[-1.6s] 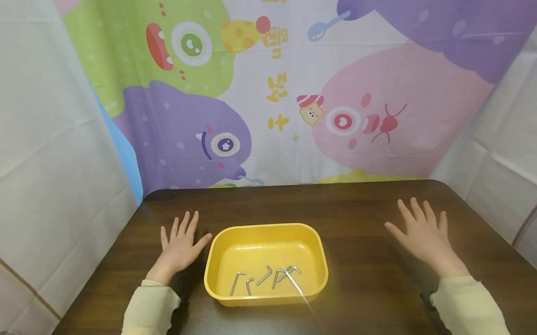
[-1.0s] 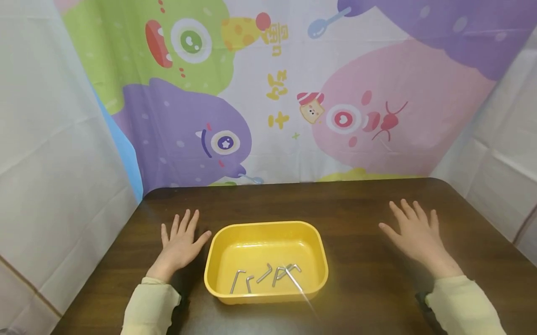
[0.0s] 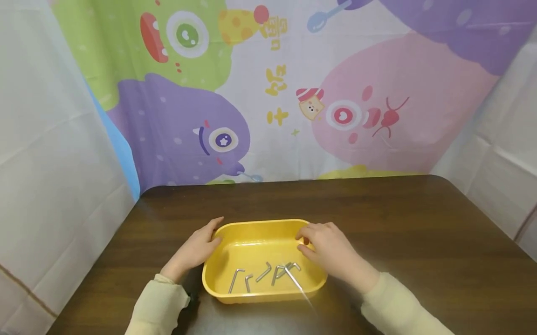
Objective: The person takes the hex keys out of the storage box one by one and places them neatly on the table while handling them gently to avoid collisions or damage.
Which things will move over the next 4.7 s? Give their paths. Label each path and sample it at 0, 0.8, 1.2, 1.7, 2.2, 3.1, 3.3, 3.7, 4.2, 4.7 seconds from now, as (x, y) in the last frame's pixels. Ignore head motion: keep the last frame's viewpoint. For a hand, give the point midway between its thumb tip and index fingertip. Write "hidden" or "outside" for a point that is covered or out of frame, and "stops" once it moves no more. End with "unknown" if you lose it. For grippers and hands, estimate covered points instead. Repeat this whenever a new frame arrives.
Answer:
silver L-shaped hex key: (292, 276) (288, 269) (288, 271) hidden hidden (294, 260) (295, 259) (299, 254) hidden hidden
right hand: (295, 240) (283, 261) (286, 266) (286, 267) (288, 259) (294, 251) (295, 250) (298, 248) (303, 240) (304, 235)

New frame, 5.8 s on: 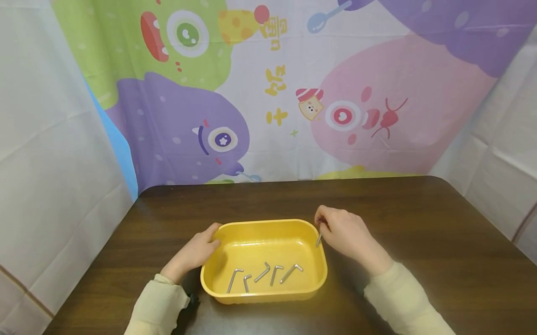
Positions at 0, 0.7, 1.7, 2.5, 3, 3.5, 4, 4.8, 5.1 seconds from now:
silver L-shaped hex key: (320, 237) (328, 227) (333, 242) (332, 247) (332, 249) (333, 250) (335, 250) stops
right hand: (315, 220) (325, 214) (322, 228) (322, 233) (322, 235) (322, 236) (325, 236) stops

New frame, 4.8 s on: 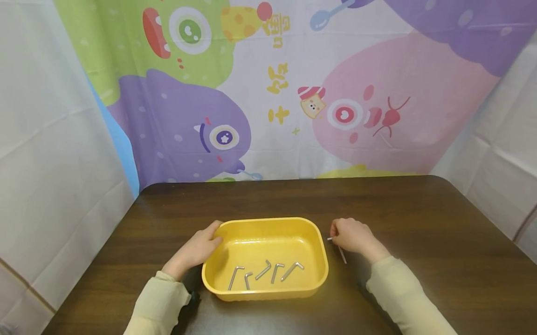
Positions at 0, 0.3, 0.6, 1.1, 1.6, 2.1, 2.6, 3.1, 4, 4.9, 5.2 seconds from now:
right hand: (328, 234) (328, 234) (329, 235) (330, 236) (331, 237) (330, 237) (329, 236) (329, 235) (312, 225) (291, 248) (287, 254)

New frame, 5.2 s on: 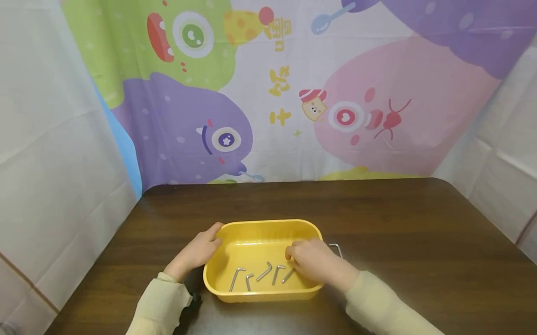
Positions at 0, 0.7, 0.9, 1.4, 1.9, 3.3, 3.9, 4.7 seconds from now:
silver L-shaped hex key: (289, 274) (289, 275) (289, 275) (291, 272) (291, 273) (294, 265) (297, 257) (309, 244)
right hand: (288, 255) (294, 259) (294, 259) (296, 260) (295, 260) (295, 254) (297, 247) (301, 239)

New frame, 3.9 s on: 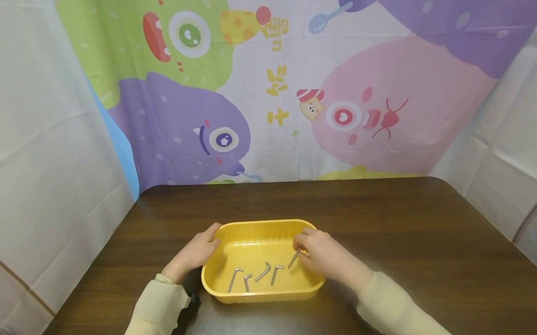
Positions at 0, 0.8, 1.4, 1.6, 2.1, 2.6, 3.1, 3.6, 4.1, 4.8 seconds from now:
silver L-shaped hex key: (295, 257) (308, 245) (319, 232) (322, 231) (334, 222) (347, 227) (354, 240) (355, 248) (356, 255) (355, 254)
right hand: (295, 247) (299, 239) (310, 226) (315, 224) (328, 220) (340, 224) (345, 229) (344, 236) (345, 241) (343, 241)

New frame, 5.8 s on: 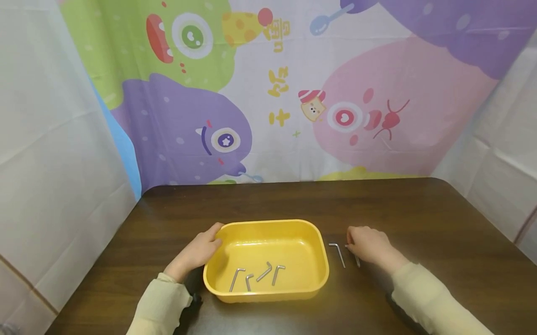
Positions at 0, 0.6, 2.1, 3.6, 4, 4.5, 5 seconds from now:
right hand: (343, 241) (324, 233) (285, 239) (278, 265) (279, 267) (281, 263) (284, 263)

